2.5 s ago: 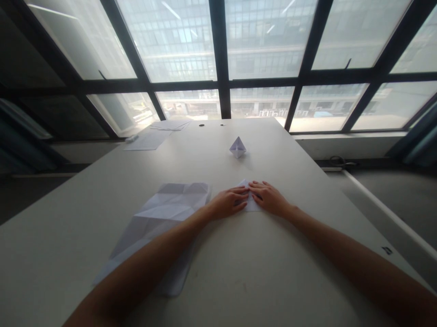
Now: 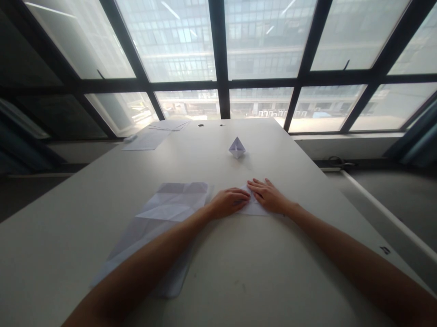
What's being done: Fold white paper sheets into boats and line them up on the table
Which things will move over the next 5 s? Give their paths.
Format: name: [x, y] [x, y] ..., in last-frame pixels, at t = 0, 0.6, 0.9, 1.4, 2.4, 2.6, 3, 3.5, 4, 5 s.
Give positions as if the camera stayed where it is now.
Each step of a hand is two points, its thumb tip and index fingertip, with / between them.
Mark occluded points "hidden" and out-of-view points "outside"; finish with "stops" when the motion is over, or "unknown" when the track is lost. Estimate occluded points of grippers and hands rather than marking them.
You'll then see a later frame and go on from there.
white paper folded into a triangle: [250, 203] [251, 196] [248, 193] [247, 193] [245, 191] [248, 192] [248, 192] [248, 191] [248, 183] [247, 181]
left hand: [246, 201]/[251, 200] [247, 209]/[254, 199] [244, 197]/[248, 198] [234, 191]/[242, 186] [238, 188]/[240, 173] [248, 202]/[252, 186] [248, 203]/[251, 187] [246, 201]/[250, 187] [236, 188]/[242, 185] unknown
right hand: [255, 194]/[245, 186] [258, 193]/[252, 193] [253, 201]/[250, 200] [259, 190]/[257, 187] [249, 201]/[248, 182] [249, 201]/[248, 182] [252, 204]/[248, 182] [251, 204]/[248, 183] [260, 188]/[253, 186] [257, 188]/[263, 178]

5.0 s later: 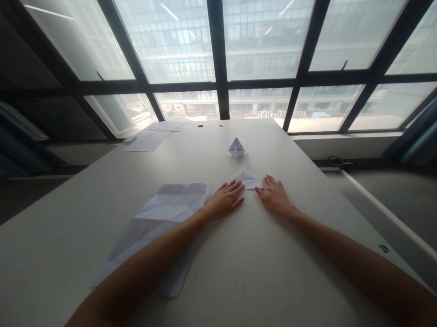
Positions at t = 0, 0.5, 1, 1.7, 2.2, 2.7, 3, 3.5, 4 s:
right hand: [257, 188]/[262, 178] [264, 182]/[266, 172] [259, 187]/[258, 178] [259, 186]/[266, 185] [258, 185]/[261, 181] [261, 182]/[260, 178] stops

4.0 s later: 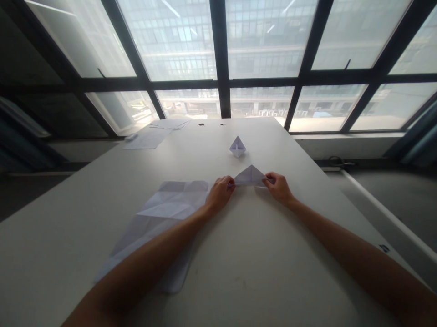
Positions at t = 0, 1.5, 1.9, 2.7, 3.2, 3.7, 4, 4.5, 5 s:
white paper folded into a triangle: [250, 177] [250, 179] [250, 178] [247, 178] [245, 175] stops
left hand: [233, 186]/[235, 186] [235, 186]/[233, 178] [229, 181]/[231, 179] [232, 183]/[235, 184] [231, 181]/[233, 182] stops
right hand: [263, 179]/[262, 180] [263, 180]/[262, 180] [263, 180]/[262, 180] [269, 172]/[264, 175] [268, 179]/[268, 171] [268, 179]/[263, 174] [264, 182]/[262, 175] [263, 179]/[262, 177] [263, 180]/[260, 181]

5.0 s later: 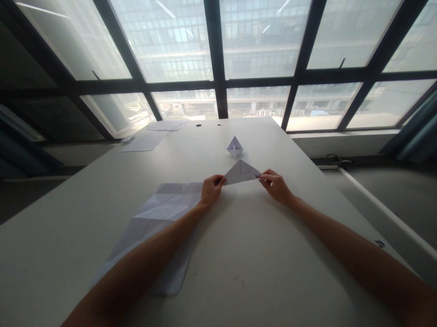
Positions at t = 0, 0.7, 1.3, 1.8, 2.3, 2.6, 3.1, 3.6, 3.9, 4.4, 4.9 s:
white paper folded into a triangle: [241, 173] [243, 172] [245, 174] [247, 185] [249, 189] [246, 193] [248, 191] [246, 193] stops
left hand: [227, 179]/[228, 179] [229, 180]/[230, 181] [230, 180]/[231, 181] [236, 191]/[242, 181] [236, 201]/[252, 192] [239, 204]/[251, 191] [241, 204]/[249, 190] [243, 202]/[250, 189] [245, 209]/[249, 189] unknown
right hand: [260, 180]/[258, 181] [266, 172]/[269, 170] [264, 175]/[262, 175] [268, 177]/[265, 173] [264, 182]/[263, 184] [254, 189]/[252, 183] [260, 182]/[263, 174] [253, 189]/[249, 177] [249, 194]/[253, 179] [250, 191]/[253, 178] [253, 190]/[252, 179]

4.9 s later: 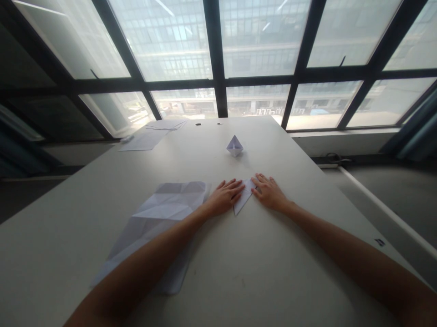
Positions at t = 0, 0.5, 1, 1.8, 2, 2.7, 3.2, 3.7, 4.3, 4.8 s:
left hand: [241, 195]/[246, 186] [236, 190]/[234, 179] [240, 191]/[243, 183] [238, 197]/[244, 193] [242, 196]/[246, 189] [242, 196]/[247, 186] [241, 196]/[246, 186] [242, 196]/[246, 185] [245, 199]/[241, 181] [244, 199]/[246, 185]
right hand: [253, 189]/[252, 178] [253, 189]/[253, 178] [253, 189]/[253, 178] [255, 186]/[255, 181] [254, 187]/[253, 183] [253, 189]/[249, 181] [253, 190]/[247, 182] [249, 194]/[244, 182] [251, 191]/[250, 178] [257, 186]/[254, 178]

